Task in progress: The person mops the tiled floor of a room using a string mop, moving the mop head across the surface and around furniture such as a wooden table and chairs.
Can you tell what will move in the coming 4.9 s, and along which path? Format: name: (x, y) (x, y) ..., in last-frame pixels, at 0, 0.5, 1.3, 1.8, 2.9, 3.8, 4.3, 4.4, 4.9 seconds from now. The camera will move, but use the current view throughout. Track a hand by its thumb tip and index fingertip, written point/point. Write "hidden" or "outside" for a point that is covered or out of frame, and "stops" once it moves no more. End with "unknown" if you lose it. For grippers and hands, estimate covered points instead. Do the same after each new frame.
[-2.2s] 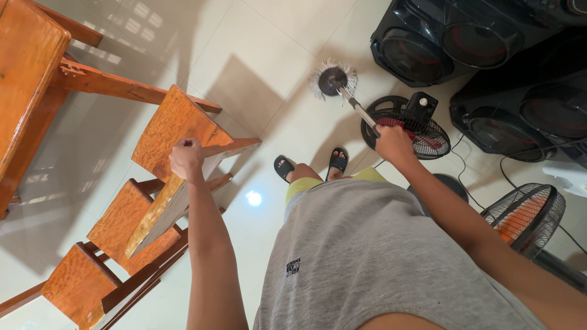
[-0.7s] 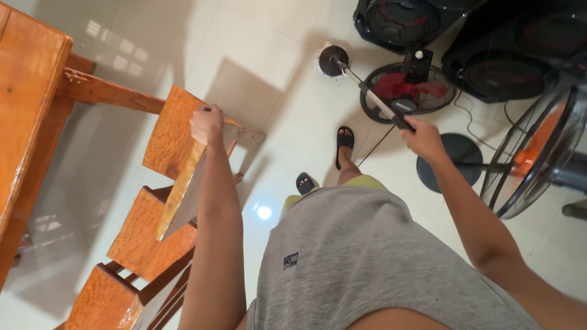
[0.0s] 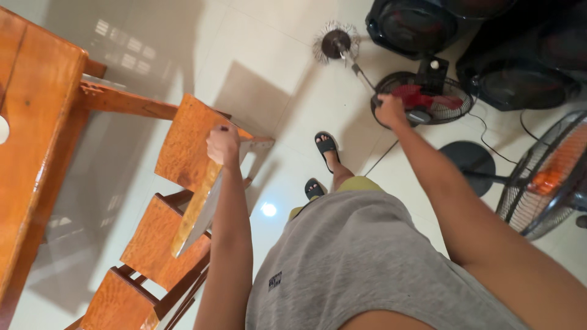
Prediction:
string mop with metal handle: (355, 68) (349, 64) (367, 145) (355, 79) (355, 96) (357, 110) (351, 103) (347, 97) (327, 91)
left hand: (227, 128)/(225, 131) (229, 129)/(228, 131) (220, 120)/(219, 122) (225, 130)/(224, 134) (233, 133)/(233, 136) (231, 130)/(231, 133) (230, 133)/(230, 135) (230, 134)/(230, 137) (223, 149)/(223, 151)
right hand: (378, 108)/(377, 96) (375, 101)/(373, 89) (403, 192)/(401, 177) (378, 118)/(376, 103) (391, 140)/(386, 125) (397, 156)/(393, 138) (377, 146)/(378, 140) (370, 143)/(371, 139) (355, 143)/(353, 136)

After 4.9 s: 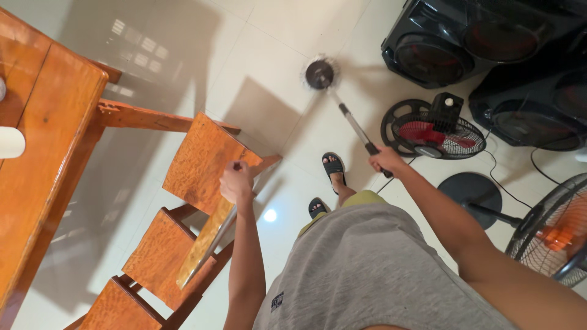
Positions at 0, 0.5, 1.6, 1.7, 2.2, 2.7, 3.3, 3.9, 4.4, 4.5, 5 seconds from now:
string mop with metal handle: (343, 108) (303, 75) (352, 112) (356, 125) (366, 122) (367, 85) (362, 87) (360, 89) (361, 89) (361, 87) (366, 96)
left hand: (241, 163)/(241, 164) (227, 170)/(226, 171) (235, 153)/(234, 155) (237, 146)/(236, 148) (244, 122)/(242, 123) (245, 126)/(245, 127) stops
right hand: (369, 161)/(367, 153) (314, 114)/(315, 114) (369, 159)/(375, 146) (380, 170)/(383, 157) (397, 151)/(396, 138) (399, 137)/(397, 116) (385, 130)/(380, 116) (386, 129)/(380, 116) (387, 129)/(381, 115) (386, 127)/(381, 114) (394, 140)/(390, 124)

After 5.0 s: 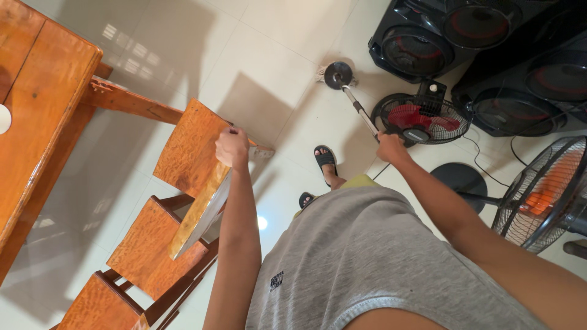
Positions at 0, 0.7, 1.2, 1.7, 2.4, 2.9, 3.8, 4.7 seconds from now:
string mop with metal handle: (356, 104) (361, 87) (362, 87) (362, 106) (346, 146) (332, 139) (327, 51) (321, 163)
left hand: (235, 130)/(235, 134) (235, 132)/(236, 135) (236, 132)/(236, 134) (233, 129)/(233, 133) (234, 126)/(232, 128) (229, 128)/(228, 130) (214, 151)/(213, 153) (228, 130)/(225, 130)
right hand: (382, 147)/(378, 131) (386, 124)/(381, 112) (386, 125)/(384, 113) (390, 149)/(390, 130) (387, 187)/(383, 174) (363, 167)/(365, 155) (327, 85)/(333, 81) (319, 195)/(314, 199)

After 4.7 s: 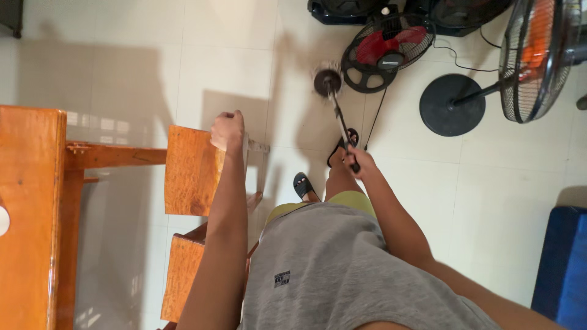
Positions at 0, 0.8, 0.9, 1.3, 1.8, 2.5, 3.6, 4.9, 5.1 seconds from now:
string mop with metal handle: (338, 112) (287, 105) (282, 103) (291, 84) (334, 112) (304, 145) (350, 134) (326, 19) (318, 20)
left hand: (236, 113)/(233, 116) (234, 113)/(232, 116) (233, 112)/(231, 115) (229, 110)/(227, 114) (229, 113)/(226, 115) (231, 111)/(227, 113) (237, 107)/(235, 110) (299, 201)/(289, 201) (354, 245)/(356, 246)
right hand: (349, 143)/(347, 150) (302, 141)/(306, 140) (295, 138)/(298, 135) (301, 119)/(308, 106) (344, 152)/(350, 143) (330, 194)/(328, 181) (369, 169)/(372, 166) outside outside

